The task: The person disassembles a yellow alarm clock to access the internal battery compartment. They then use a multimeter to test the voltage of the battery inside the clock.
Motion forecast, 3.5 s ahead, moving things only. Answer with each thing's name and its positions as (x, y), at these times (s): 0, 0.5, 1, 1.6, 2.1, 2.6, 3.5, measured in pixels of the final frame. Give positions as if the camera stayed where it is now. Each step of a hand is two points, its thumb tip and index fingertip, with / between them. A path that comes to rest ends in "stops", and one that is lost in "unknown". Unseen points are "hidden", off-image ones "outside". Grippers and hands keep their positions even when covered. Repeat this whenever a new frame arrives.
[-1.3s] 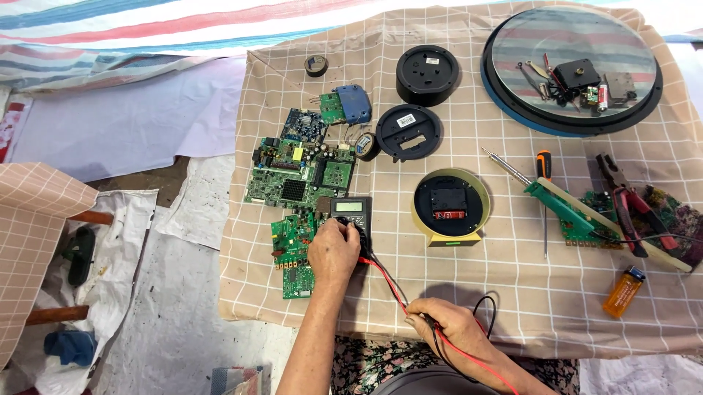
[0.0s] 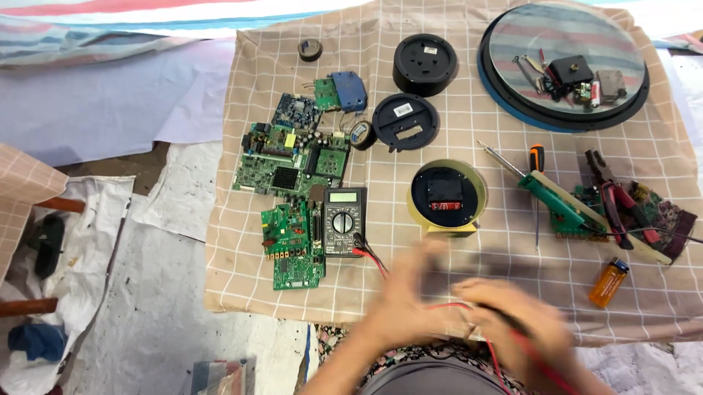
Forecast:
black digital multimeter: (345, 222) (345, 222) (345, 222) (337, 219) (406, 209) outside (664, 162)
red and black test leads: (483, 312) (494, 327) (216, 298) (303, 255) hidden hidden (623, 164)
left hand: (467, 325)/(447, 249) (486, 367)/(496, 353) (212, 324)/(245, 334) (296, 245)/(312, 239) unknown
right hand: (473, 314)/(462, 299) (535, 246)/(528, 237) (389, 249)/(385, 239) (343, 207)/(344, 203) (421, 197)/(410, 187) outside (671, 137)/(665, 133)

